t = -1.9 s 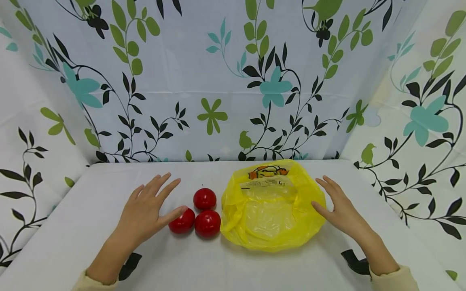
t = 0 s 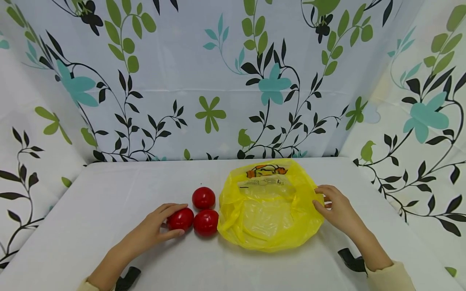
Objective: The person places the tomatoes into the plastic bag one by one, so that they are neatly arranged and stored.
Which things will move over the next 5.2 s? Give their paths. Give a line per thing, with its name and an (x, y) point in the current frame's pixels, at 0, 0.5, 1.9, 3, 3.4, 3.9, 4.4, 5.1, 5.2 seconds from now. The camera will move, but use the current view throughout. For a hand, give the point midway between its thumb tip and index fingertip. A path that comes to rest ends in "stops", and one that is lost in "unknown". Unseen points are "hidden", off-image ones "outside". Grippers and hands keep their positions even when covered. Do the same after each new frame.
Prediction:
red tomato: (180, 220) (179, 221) (180, 214) (192, 216) (200, 217) (206, 217) (211, 213) (224, 212) (226, 212)
left hand: (183, 220) (182, 220) (182, 214) (195, 217) (201, 218) (208, 218) (213, 215) (225, 214) (226, 214)

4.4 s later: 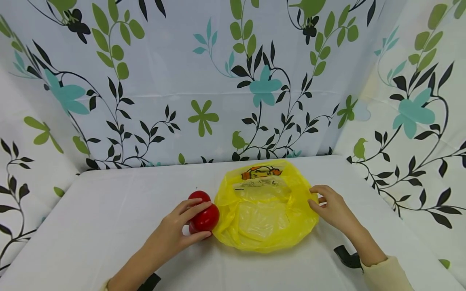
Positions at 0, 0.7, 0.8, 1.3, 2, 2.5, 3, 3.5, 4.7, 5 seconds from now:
red tomato: (205, 217) (217, 215) (219, 215) (226, 216) (238, 217) (244, 221) (244, 224) (245, 231) stops
left hand: (207, 219) (219, 217) (220, 217) (228, 218) (240, 219) (247, 223) (247, 226) (249, 233) stops

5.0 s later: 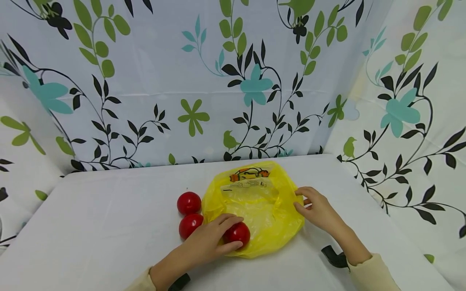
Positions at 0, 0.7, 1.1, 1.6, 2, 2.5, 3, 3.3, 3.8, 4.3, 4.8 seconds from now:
left hand: (239, 232) (231, 222) (213, 221) (201, 219) (197, 221) (197, 229) (197, 229) (197, 230) (195, 224) (193, 222) (194, 220)

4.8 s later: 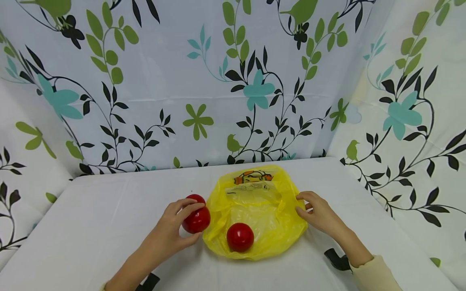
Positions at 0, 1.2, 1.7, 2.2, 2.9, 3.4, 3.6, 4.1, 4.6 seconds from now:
red tomato: (196, 218) (219, 210) (229, 209) (233, 208) (229, 211) (229, 214) stops
left hand: (199, 221) (222, 214) (232, 213) (237, 211) (232, 213) stops

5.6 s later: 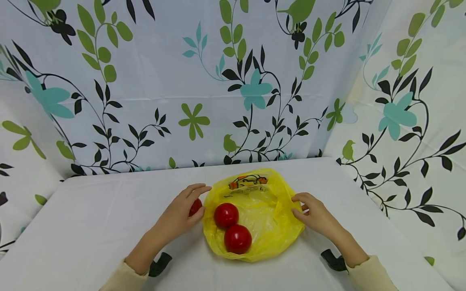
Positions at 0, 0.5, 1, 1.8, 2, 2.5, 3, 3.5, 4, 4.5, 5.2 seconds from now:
red tomato: (191, 207) (191, 207) (191, 207) (191, 207) (191, 206) (191, 206) (189, 204) (190, 202) (194, 201) (199, 203) (208, 206)
left hand: (205, 199) (199, 197) (194, 200) (193, 205) (193, 205) (193, 204) (192, 201) (192, 200) (197, 201) (202, 203) (212, 205)

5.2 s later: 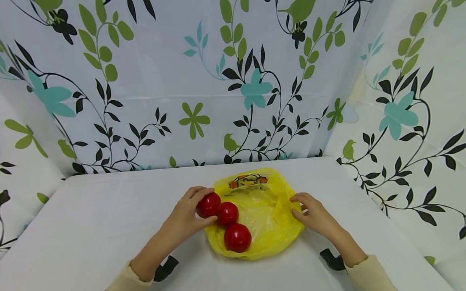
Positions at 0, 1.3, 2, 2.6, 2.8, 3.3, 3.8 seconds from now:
red tomato: (208, 205) (231, 209) (241, 208) (251, 214) (252, 215) stops
left hand: (211, 204) (234, 208) (245, 208) (255, 213) (256, 214) (258, 218) (256, 219)

